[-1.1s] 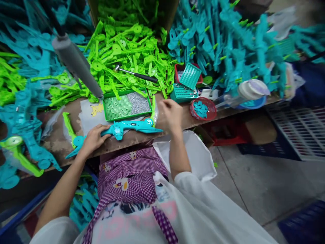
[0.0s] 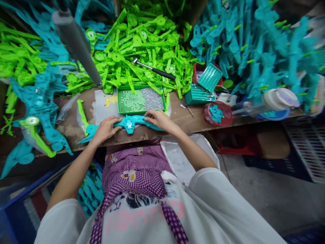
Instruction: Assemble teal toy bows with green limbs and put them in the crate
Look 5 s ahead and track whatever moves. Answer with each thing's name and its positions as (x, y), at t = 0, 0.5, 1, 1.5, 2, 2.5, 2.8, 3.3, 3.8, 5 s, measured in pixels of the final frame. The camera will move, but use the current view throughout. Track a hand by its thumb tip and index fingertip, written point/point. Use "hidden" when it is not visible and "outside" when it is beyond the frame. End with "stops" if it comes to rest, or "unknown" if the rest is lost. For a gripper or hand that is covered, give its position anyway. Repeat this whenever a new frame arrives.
grey electric screwdriver: (77, 46) (77, 46) (77, 46) (77, 46) (77, 46) (77, 46) (77, 46) (77, 46) (77, 46) (131, 79)
right hand: (143, 119)/(143, 119) (142, 119)/(142, 120) (141, 119)/(142, 122) (143, 120)/(143, 122) (142, 121)/(141, 124) (143, 120)/(142, 122) (144, 120)/(143, 120) (146, 123)/(142, 120) (110, 70)/(121, 49) (130, 84)/(127, 88)

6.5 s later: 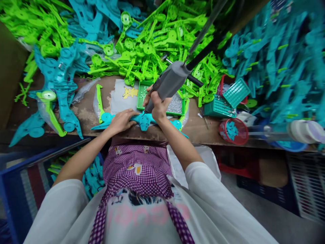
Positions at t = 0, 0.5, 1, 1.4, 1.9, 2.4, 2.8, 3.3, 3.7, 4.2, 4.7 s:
grey electric screwdriver: (168, 83) (167, 79) (146, 93) (177, 82) (166, 92) (160, 89) (150, 99) (189, 78) (175, 85) (157, 95) (197, 72)
right hand: (152, 92)/(144, 94) (154, 85)/(144, 89) (132, 102)/(136, 105) (159, 88)/(148, 89) (149, 100)/(142, 101) (145, 99)/(142, 101) (131, 109)/(139, 111) (172, 95)/(159, 88) (161, 102)/(149, 96) (138, 106)/(141, 110) (171, 83)/(161, 83)

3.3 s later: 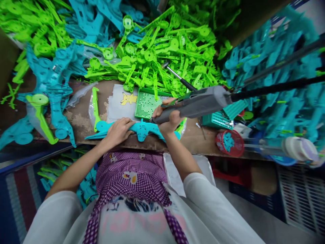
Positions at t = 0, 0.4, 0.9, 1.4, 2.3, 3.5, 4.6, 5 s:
grey electric screwdriver: (196, 104) (179, 110) (158, 111) (193, 90) (186, 90) (186, 110) (180, 94) (180, 121)
right hand: (174, 112)/(160, 101) (161, 117)/(149, 107) (137, 117)/(140, 120) (173, 98)/(162, 95) (172, 95)/(161, 93) (173, 118)/(166, 117) (174, 97)/(165, 95) (168, 137)/(156, 124)

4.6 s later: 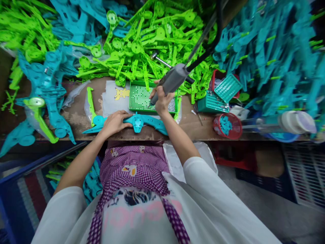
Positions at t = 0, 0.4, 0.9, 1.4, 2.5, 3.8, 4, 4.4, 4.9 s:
teal toy bow with green limbs: (138, 122) (137, 122) (137, 122) (137, 122) (133, 128) (146, 126) (145, 125) (147, 124) (148, 124)
grey electric screwdriver: (170, 82) (171, 108) (168, 111) (164, 113) (142, 42) (133, 73) (148, 81) (153, 73) (149, 69)
left hand: (133, 125)/(133, 115) (132, 125)/(134, 115) (132, 125)/(135, 115) (132, 125)/(133, 115) (91, 126)/(95, 131) (111, 122)/(108, 123) stops
right hand: (160, 84)/(154, 84) (157, 121)/(147, 112) unknown

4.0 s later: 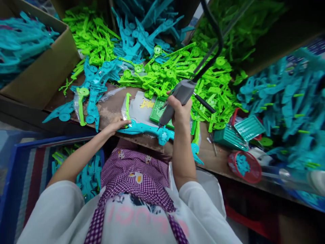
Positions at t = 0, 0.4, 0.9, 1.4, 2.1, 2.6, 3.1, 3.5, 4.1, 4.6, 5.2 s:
grey electric screwdriver: (177, 99) (183, 94) (179, 90) (178, 91) (150, 102) (143, 106) (180, 86) (184, 93) (184, 95) (184, 96) (148, 110)
left hand: (134, 123)/(130, 123) (134, 123)/(131, 123) (135, 122)/(131, 122) (135, 122)/(131, 122) (134, 123)/(129, 124) (134, 124)/(130, 123) (132, 119)/(129, 121) (127, 130)/(123, 127) stops
right hand: (167, 95)/(166, 92) (164, 99)/(169, 94) (170, 89)/(166, 92) (170, 90)/(164, 93) (132, 107)/(131, 105) (124, 113)/(128, 114) (170, 88)/(159, 89) (180, 93)/(169, 94) (180, 94)/(169, 96) (181, 93)/(171, 95) (133, 117)/(124, 109)

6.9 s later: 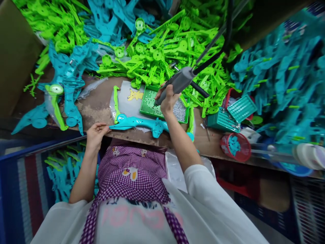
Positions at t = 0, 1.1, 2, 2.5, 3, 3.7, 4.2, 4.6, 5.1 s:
grey electric screwdriver: (176, 84) (152, 98) (179, 82) (176, 82) (188, 96) (180, 100) (154, 99) (173, 97) (186, 92)
left hand: (109, 127)/(105, 125) (135, 127)/(134, 119) (142, 126)/(141, 117) (143, 124)/(142, 119) (143, 123)/(142, 118) (142, 124)/(142, 118) (142, 123)/(141, 117) stops
right hand: (169, 83)/(158, 84) (139, 105)/(132, 104) (172, 79)/(161, 83) (167, 82)/(158, 86) (181, 100)/(163, 98) (168, 99)/(156, 107) (140, 104)/(143, 107) (161, 98)/(152, 101) (178, 91)/(167, 94)

